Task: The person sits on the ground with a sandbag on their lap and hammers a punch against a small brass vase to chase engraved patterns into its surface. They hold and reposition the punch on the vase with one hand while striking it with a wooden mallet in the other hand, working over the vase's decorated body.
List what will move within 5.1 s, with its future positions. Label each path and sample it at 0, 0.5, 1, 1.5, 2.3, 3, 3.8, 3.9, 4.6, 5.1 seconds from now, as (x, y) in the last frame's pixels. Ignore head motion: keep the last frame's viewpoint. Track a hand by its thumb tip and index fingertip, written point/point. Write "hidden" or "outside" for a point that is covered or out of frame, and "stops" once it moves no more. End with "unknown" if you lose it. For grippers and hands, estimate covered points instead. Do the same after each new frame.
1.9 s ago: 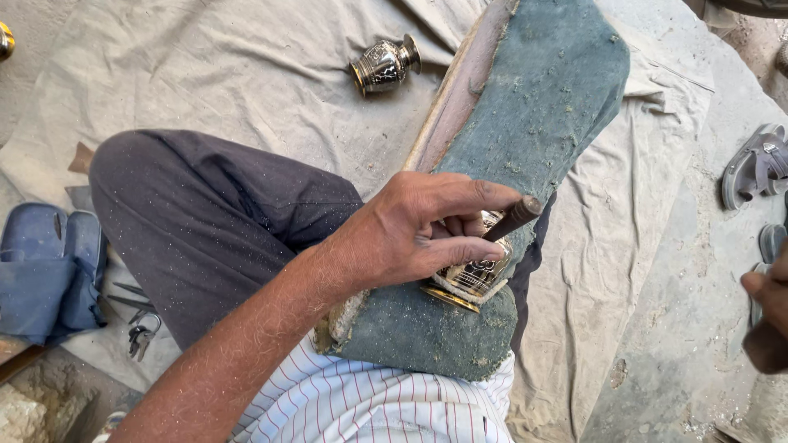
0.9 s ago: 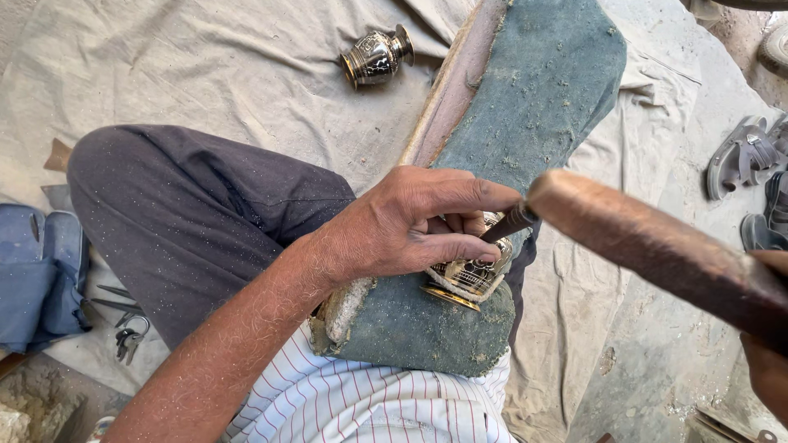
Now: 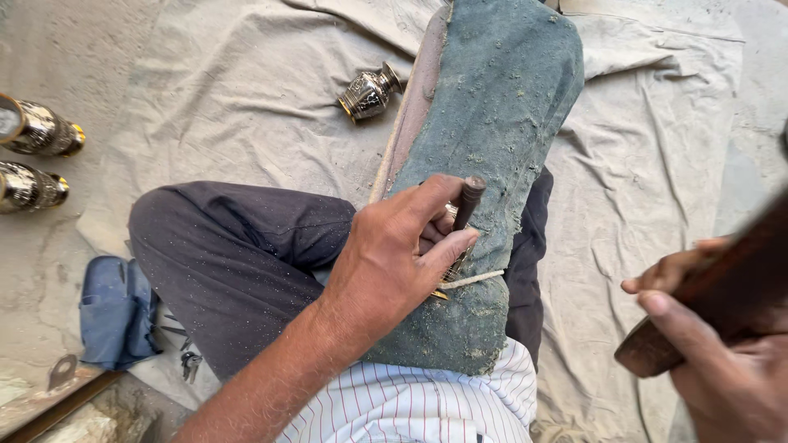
dark metal punch: (464, 212) (446, 219) (437, 214) (441, 214) (447, 216) (461, 221) (476, 222) (471, 222) (481, 229) (485, 233)
flat wooden mallet: (733, 285) (594, 214) (578, 214) (640, 143) (637, 160) (644, 184) (569, 206) (571, 191) (675, 229) (634, 292)
left hand: (474, 241)/(469, 186) (456, 238)/(446, 187) (448, 237)/(437, 187) (450, 235)/(441, 186) (458, 241)/(454, 187) (462, 247)/(470, 196) (471, 253)/(484, 200) (463, 254)/(479, 200) (467, 261)/(491, 204) (472, 261)/(501, 202)
right hand: (652, 303)/(693, 266) (656, 268)/(651, 208) (626, 240)/(617, 184) (610, 242)/(628, 213) (617, 269)/(629, 222) (625, 284)/(636, 232) (607, 276)/(610, 207) (604, 264)/(627, 182) (635, 315)/(658, 280) (649, 335)/(673, 319)

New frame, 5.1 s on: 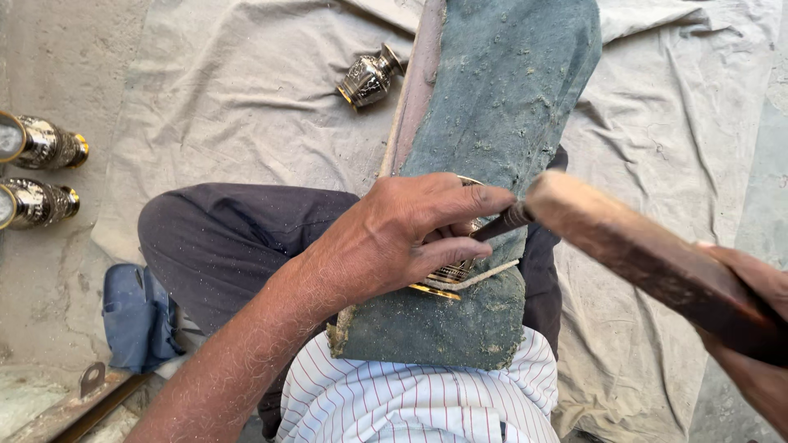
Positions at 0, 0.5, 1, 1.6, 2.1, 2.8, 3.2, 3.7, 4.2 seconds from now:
flat wooden mallet: (659, 271) (687, 262) (785, 242) (694, 252) (775, 205) (676, 254) (774, 175) (766, 195) outside
left hand: (484, 256)/(513, 193) (488, 264)/(525, 207) (479, 264)/(511, 212) (479, 259)/(509, 198) (478, 259)/(505, 196) (479, 257)/(505, 194) (478, 256)/(505, 189) (482, 254)/(510, 192) (486, 258)/(524, 199)
right hand: (675, 315)/(702, 297) (689, 329)/(715, 333) (713, 318)/(745, 322) (698, 323)/(714, 312) (696, 313)/(719, 304) (690, 302)/(716, 278) (704, 311)/(734, 308) (733, 308)/(757, 296) (738, 322)/(772, 328)

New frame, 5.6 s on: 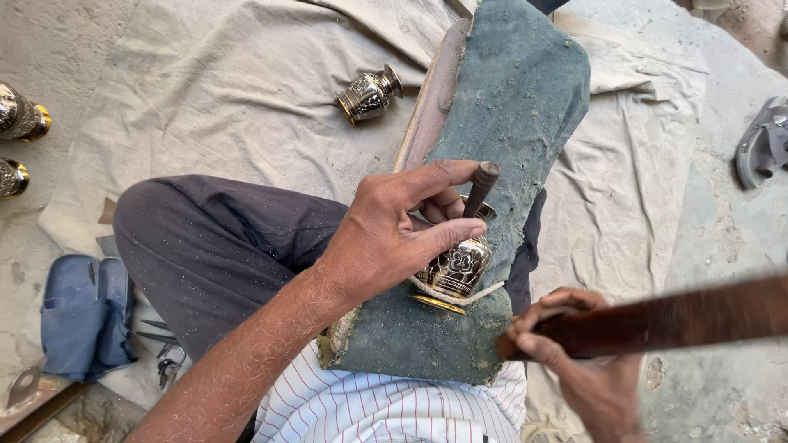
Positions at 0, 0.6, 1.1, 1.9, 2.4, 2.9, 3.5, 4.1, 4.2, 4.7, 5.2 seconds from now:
dark metal punch: (477, 197) (489, 222) (499, 234) (499, 236) (500, 234) (502, 235) (505, 231) (502, 232) (505, 235) (508, 233) (498, 233)
flat wooden mallet: (671, 321) (747, 287) (687, 246) (773, 363) (695, 259) (734, 221) (784, 237) outside (700, 241) (775, 193) (703, 235)
left hand: (477, 236)/(482, 172) (482, 260)/(500, 204) (490, 267)/(511, 213) (488, 268)/(512, 211) (488, 266)/(515, 211) (488, 267)/(515, 214) (495, 263)/(522, 206) (492, 263)/(522, 210) stops
right hand: (523, 335)/(545, 302) (677, 288)/(692, 268) (713, 316)/(718, 308) (720, 315)/(718, 299) (727, 317)/(727, 297) (731, 308)/(743, 304) (732, 298)/(731, 293) (746, 306)/(747, 290) (745, 306)/(748, 288) (748, 309)/(755, 281) (754, 305)/(761, 276)

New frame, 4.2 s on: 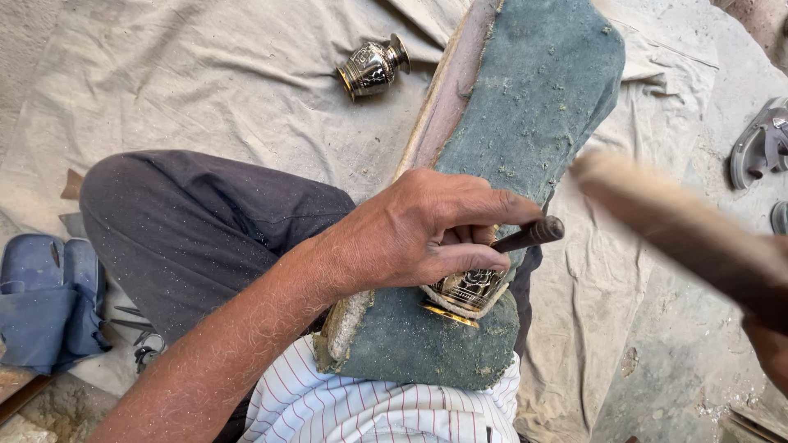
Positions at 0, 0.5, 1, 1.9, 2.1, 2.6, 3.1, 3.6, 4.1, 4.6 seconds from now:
dark metal punch: (521, 239) (524, 237) (516, 237) (515, 237) (515, 238) (509, 240) (522, 228) (525, 228) (515, 228) (394, 260)
flat wooden mallet: (692, 240) (774, 199) (696, 235) (749, 221) (702, 240) (717, 232) (731, 217) outside (712, 244) (555, 328)
left hand: (503, 269)/(541, 216) (503, 270)/(537, 212) (506, 272)/(539, 215) (500, 270)/(534, 214) (502, 271)/(537, 216) (499, 271)/(533, 222) (505, 265)/(537, 203) (509, 264)/(544, 204) (500, 254)/(540, 200) (412, 278)/(397, 225)
right hand: (727, 306)/(732, 289) (732, 310)/(743, 285) (737, 306)/(748, 279) (733, 296)/(744, 290) (735, 296)/(747, 296) (750, 308)/(754, 308) (743, 300)/(756, 284) (748, 306)/(759, 279) (688, 313)/(713, 274) (506, 346)/(521, 324)

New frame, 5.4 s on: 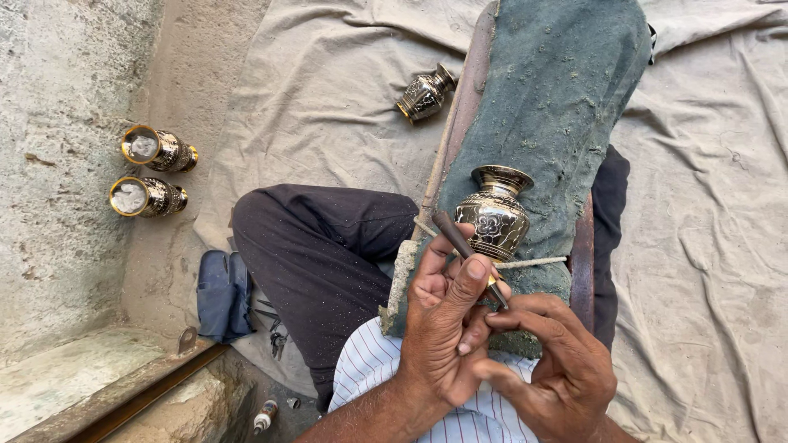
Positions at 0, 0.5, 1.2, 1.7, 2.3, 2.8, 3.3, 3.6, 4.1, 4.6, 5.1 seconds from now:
dark metal punch: (470, 258) (443, 252) (411, 211) (509, 180) (492, 184) (482, 192) (516, 189) (532, 196) (539, 210) (544, 207) (545, 207)
flat wooden mallet: (582, 271) (582, 271) (588, 280) outside (739, 164) (646, 290) (772, 252) outside (662, 208) (776, 191) (740, 209)
left hand: (472, 264)/(469, 230) (450, 266)/(444, 230) (432, 233)/(427, 199) (508, 214)/(511, 159) (500, 211)/(498, 156) (490, 227)/(486, 176) (515, 222)/(521, 168) (524, 232)/(548, 174) (526, 239)/(548, 184) (532, 237)/(559, 180) (534, 238)/(554, 187)
right hand: (484, 362)/(505, 314) (532, 327)/(526, 314) (571, 344)/(593, 275) (678, 312)/(716, 246) outside (607, 322)/(620, 307) (658, 335)/(676, 297) (696, 289)/(712, 263) (705, 265)/(707, 222) (706, 303)/(716, 274) (727, 300)/(724, 279)

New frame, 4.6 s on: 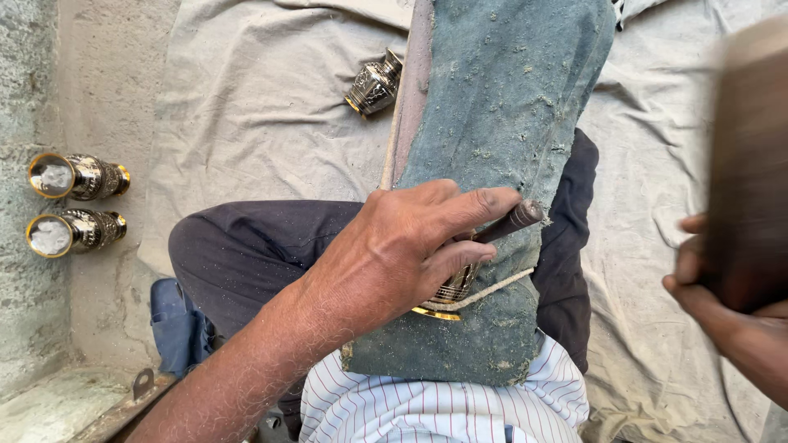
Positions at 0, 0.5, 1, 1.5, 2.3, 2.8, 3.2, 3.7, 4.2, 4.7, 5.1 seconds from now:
dark metal punch: (502, 226) (504, 226) (502, 225) (504, 229) (506, 226) (506, 227) (508, 228) (507, 217) (508, 210) (505, 211) (511, 217)
flat wooden mallet: (751, 172) (714, 183) (754, 173) (661, 232) (669, 235) (714, 203) (685, 221) outside (786, 254) outside outside
left hand: (491, 260)/(517, 195) (494, 261)/(512, 203) (491, 259)/(510, 198) (489, 263)/(513, 205) (491, 267)/(513, 205) (494, 258)/(516, 195) (497, 264)/(523, 205) (491, 253)/(518, 192) (498, 248)/(522, 184) (494, 245)/(520, 178) (498, 257)/(517, 195)
right hand: (680, 287)/(690, 256) (701, 275)/(699, 253) (701, 276)/(715, 248) (690, 280)/(705, 252) (700, 291)/(694, 258) (722, 274)/(720, 263) (718, 288)/(721, 254) (712, 267)/(725, 240) (710, 259)/(747, 221) (723, 259)/(743, 212) (737, 255)/(737, 247)

